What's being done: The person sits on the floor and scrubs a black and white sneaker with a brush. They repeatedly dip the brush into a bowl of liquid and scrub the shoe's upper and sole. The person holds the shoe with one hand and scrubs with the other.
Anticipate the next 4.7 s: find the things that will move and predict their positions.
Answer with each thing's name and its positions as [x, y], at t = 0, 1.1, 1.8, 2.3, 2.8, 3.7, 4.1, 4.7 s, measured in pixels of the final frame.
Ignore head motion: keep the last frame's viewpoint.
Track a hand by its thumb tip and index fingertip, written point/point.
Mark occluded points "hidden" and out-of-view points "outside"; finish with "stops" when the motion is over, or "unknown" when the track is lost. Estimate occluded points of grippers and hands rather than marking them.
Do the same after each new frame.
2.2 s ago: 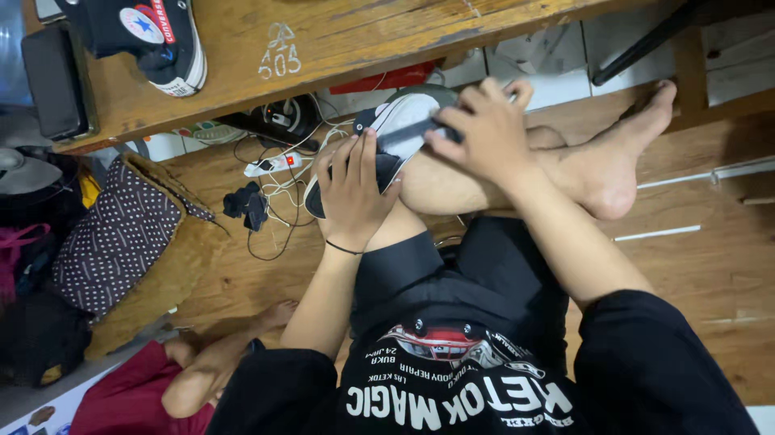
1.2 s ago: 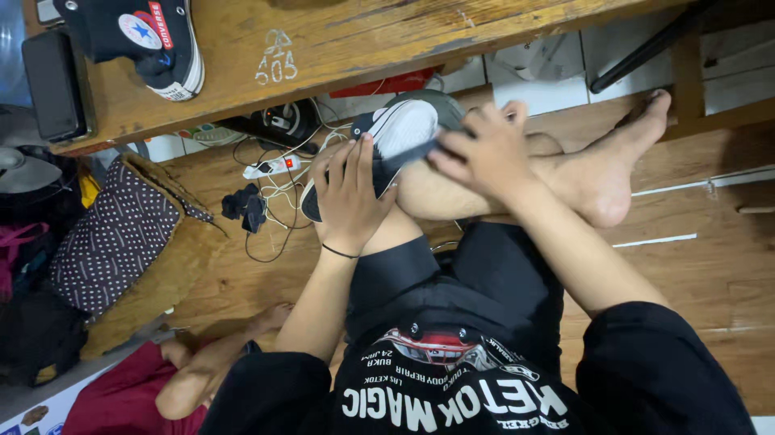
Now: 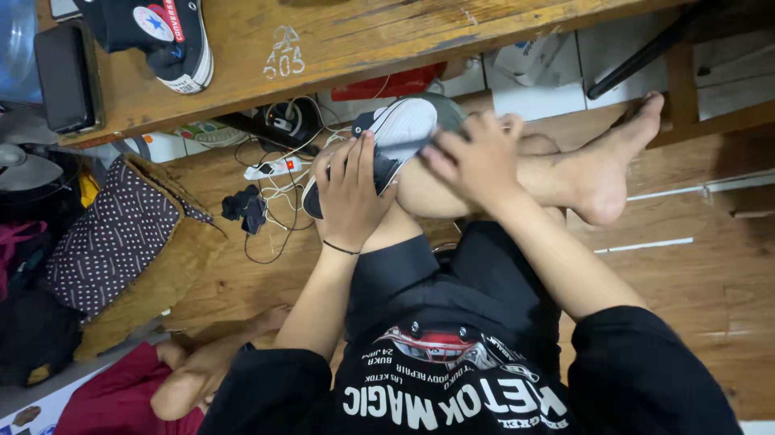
black scrub brush: [424, 145] [445, 127] [453, 119] [451, 123] [448, 129] [462, 140] [451, 141] [439, 136]
right hand: [425, 149]/[435, 138] [447, 132]/[459, 125] [458, 122]/[472, 117] [455, 129]/[470, 123] [452, 135]/[464, 133] [462, 148]/[481, 142] [457, 148]/[474, 143] [447, 146]/[463, 139]

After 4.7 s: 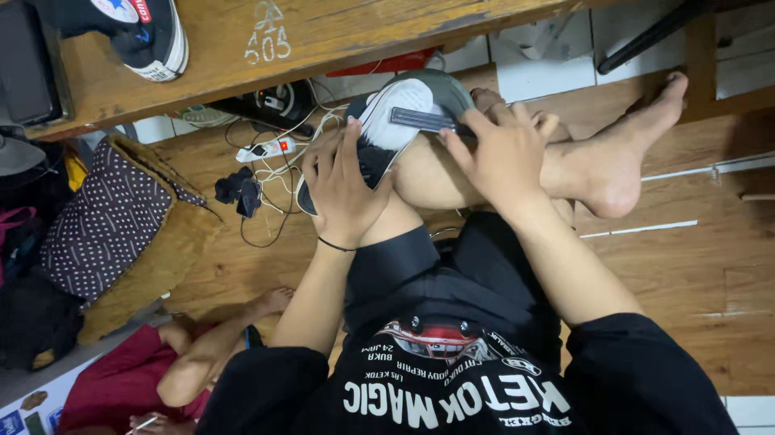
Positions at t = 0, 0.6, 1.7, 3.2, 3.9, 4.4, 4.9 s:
black scrub brush: [440, 124] [444, 122] [455, 110] [455, 119] [466, 128] [458, 115] [443, 108]
left hand: [391, 163]/[353, 122] [384, 183]/[364, 119] [387, 171]/[362, 119] stops
right hand: [448, 135]/[466, 127] [451, 131]/[469, 122] [464, 119]/[479, 112] [457, 127]/[472, 122] [479, 138]/[493, 131] [466, 126]/[481, 112] [450, 118]/[466, 110]

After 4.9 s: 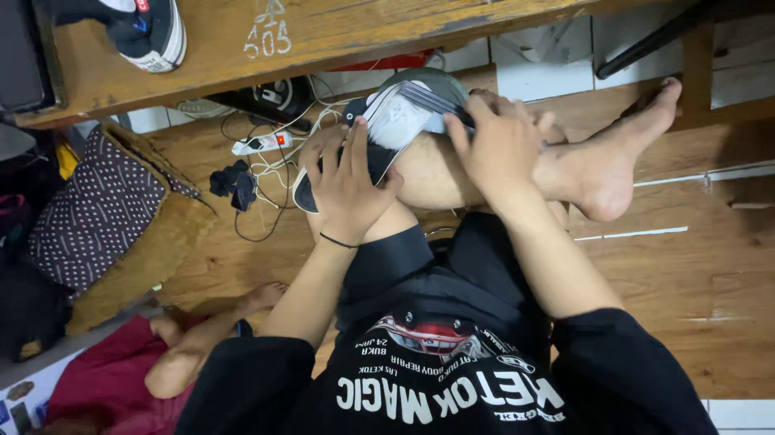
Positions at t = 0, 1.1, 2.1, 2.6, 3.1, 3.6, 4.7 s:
black scrub brush: [444, 108] [421, 131] [427, 121] [441, 108] [450, 97] [453, 96] [515, 84]
black and white sneaker: [363, 143] [369, 139] [365, 138] [364, 140] [363, 139] [361, 141] [367, 182]
left hand: [384, 169]/[361, 121] [385, 164]/[355, 115] [386, 163]/[354, 115] [382, 165]/[355, 117] [381, 162]/[353, 116] [378, 162]/[351, 116] [393, 201]/[356, 159]
right hand: [451, 118]/[467, 110] [427, 136]/[438, 131] [432, 128]/[445, 124] [447, 116]/[462, 111] [454, 107]/[468, 101] [451, 103]/[467, 90] [519, 101]/[539, 99]

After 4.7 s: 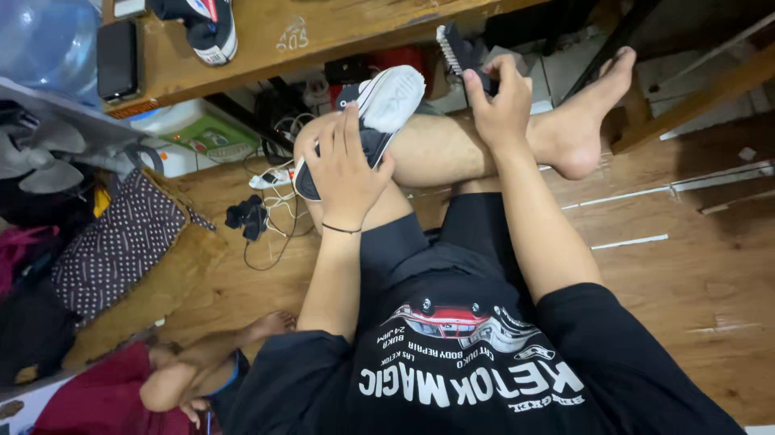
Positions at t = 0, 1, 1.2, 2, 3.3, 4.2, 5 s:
black scrub brush: [466, 62] [409, 137] [414, 133] [425, 111] [435, 99] [428, 110] [417, 117]
right hand: [470, 72]/[486, 73] [419, 145]/[412, 125] [421, 140]/[430, 128] [430, 118]/[449, 118] [439, 112]/[453, 110] [430, 118]/[443, 117] [417, 125]/[430, 122]

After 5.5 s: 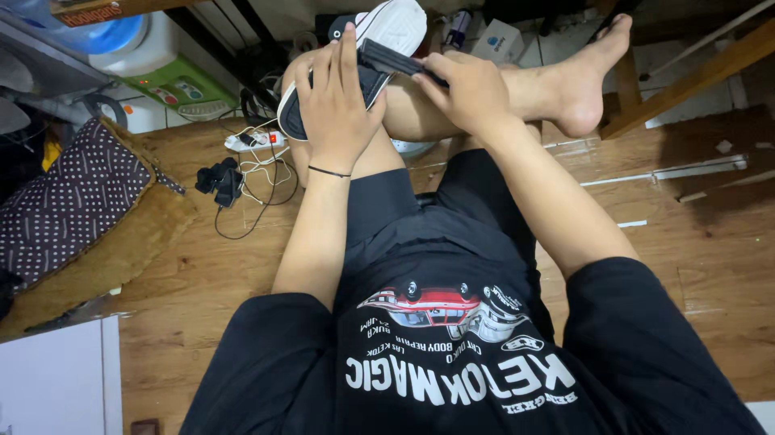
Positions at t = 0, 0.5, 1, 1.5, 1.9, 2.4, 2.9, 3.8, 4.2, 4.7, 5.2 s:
black scrub brush: [412, 68] [434, 41] [431, 30] [433, 49] [414, 69] [404, 82] [433, 78] [473, 38] [431, 65] [434, 63] [415, 55]
black and white sneaker: [354, 66] [352, 64] [351, 62] [347, 75] [357, 62] [367, 42] [391, 18] [392, 15] [386, 23] [383, 24] [371, 28]
left hand: [380, 86]/[348, 29] [378, 87]/[346, 28] [380, 86]/[347, 26] [380, 92]/[344, 36] [385, 81]/[352, 35] [392, 62]/[365, 31] [414, 52]/[379, 1] [413, 51]/outside [409, 59]/[370, 1] [403, 57]/[366, 3] [395, 62]/[355, 6]
right hand: [417, 78]/[426, 69] [437, 54]/[452, 57] [439, 52]/[454, 57] [432, 60]/[446, 65] [420, 81]/[426, 78] [412, 90]/[423, 88] [433, 87]/[445, 85] [480, 46]/[490, 37] [441, 71]/[450, 65] [441, 74]/[450, 67] [427, 61]/[431, 52]

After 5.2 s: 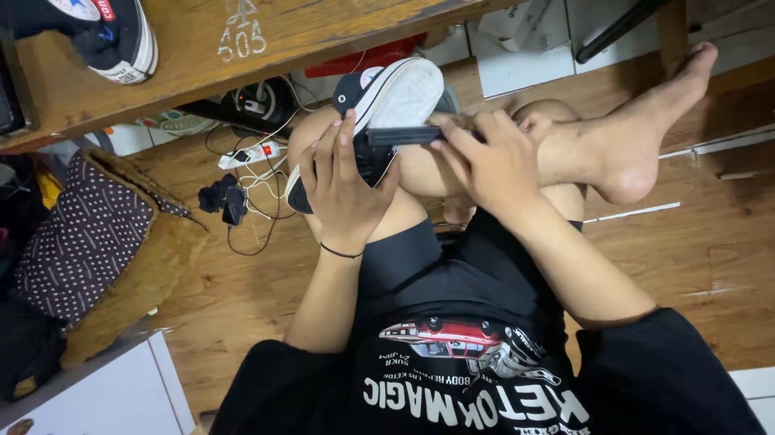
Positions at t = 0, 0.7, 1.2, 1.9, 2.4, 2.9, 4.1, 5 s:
black scrub brush: [421, 135] [412, 113] [427, 101] [414, 118] [392, 154] [398, 139] [413, 101] [399, 133]
black and white sneaker: [364, 130] [335, 149] [344, 143] [347, 137] stops
left hand: [398, 149]/[343, 129] [366, 163]/[311, 149] [375, 160]/[323, 144] [372, 155]/[324, 136] [372, 152]/[318, 142] [372, 149]/[319, 134] stops
right hand: [437, 141]/[440, 130] [422, 124]/[434, 113] [432, 111]/[450, 106] [424, 130]/[438, 126] [407, 157]/[415, 149] [411, 144]/[419, 135] [425, 115]/[438, 107] [412, 142]/[419, 130]

